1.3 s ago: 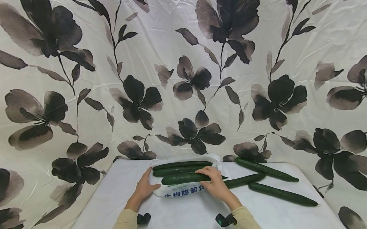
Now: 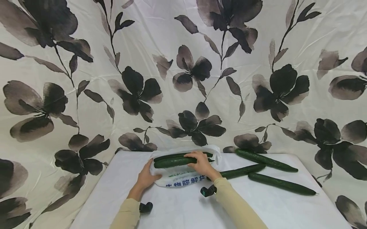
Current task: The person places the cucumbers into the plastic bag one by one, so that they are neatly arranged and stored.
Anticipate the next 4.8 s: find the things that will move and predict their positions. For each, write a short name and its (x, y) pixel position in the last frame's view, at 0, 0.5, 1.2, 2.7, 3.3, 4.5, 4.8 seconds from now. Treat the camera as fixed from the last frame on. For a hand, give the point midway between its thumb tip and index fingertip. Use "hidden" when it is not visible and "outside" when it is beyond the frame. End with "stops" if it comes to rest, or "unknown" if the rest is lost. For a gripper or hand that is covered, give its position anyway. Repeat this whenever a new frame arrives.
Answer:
right hand: (181, 159) (181, 159) (180, 161) (180, 163) (179, 165) (180, 164) (183, 166)

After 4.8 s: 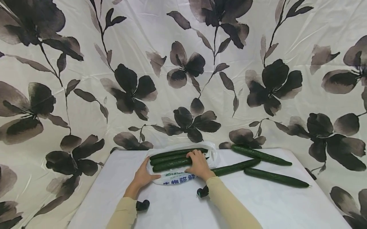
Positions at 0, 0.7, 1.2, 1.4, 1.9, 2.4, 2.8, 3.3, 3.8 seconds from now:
dark green cucumber: (276, 177) (276, 177) (276, 177) (276, 177) (276, 177) (276, 177) (277, 178) (276, 177) (257, 174)
right hand: (180, 163) (194, 170) (206, 169) (213, 170) (236, 170) (261, 176) (264, 176) (264, 175) (248, 173)

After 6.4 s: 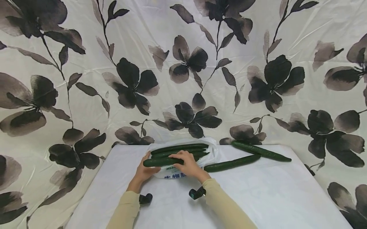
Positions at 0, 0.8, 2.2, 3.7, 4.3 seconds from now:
dark green cucumber: (174, 161) (174, 160) (181, 162) stops
right hand: (166, 160) (168, 159) (175, 161) stops

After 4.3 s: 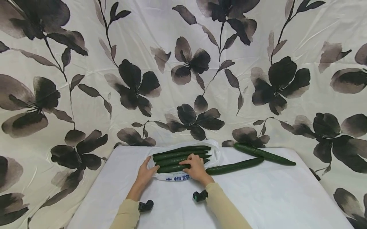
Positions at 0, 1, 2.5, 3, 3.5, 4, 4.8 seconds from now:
dark green cucumber: (236, 167) (236, 167) (234, 167) (235, 169) (236, 174) (235, 178) (220, 172)
right hand: (175, 166) (184, 160) (233, 158) (233, 163) (232, 171) (231, 175) (217, 171)

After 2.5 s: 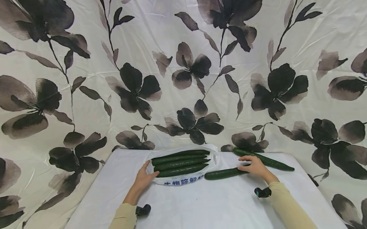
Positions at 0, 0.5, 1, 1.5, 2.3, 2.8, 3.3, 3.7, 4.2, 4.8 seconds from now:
dark green cucumber: (233, 172) (234, 173) (235, 178) (235, 182) (220, 177) (198, 163) (185, 157) (182, 157) (179, 156) (179, 155)
right hand: (232, 163) (233, 168) (231, 176) (230, 180) (217, 175) (196, 161) (185, 155) (181, 154) (176, 154) (176, 152)

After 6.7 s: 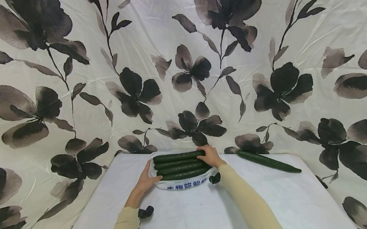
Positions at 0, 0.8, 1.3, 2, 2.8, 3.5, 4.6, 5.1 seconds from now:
dark green cucumber: (268, 162) (268, 162) (268, 162) (268, 162) (269, 163) (269, 164) (259, 167) (248, 163)
right hand: (191, 153) (205, 151) (222, 152) (239, 154) (256, 156) (256, 159) (246, 162) (236, 161)

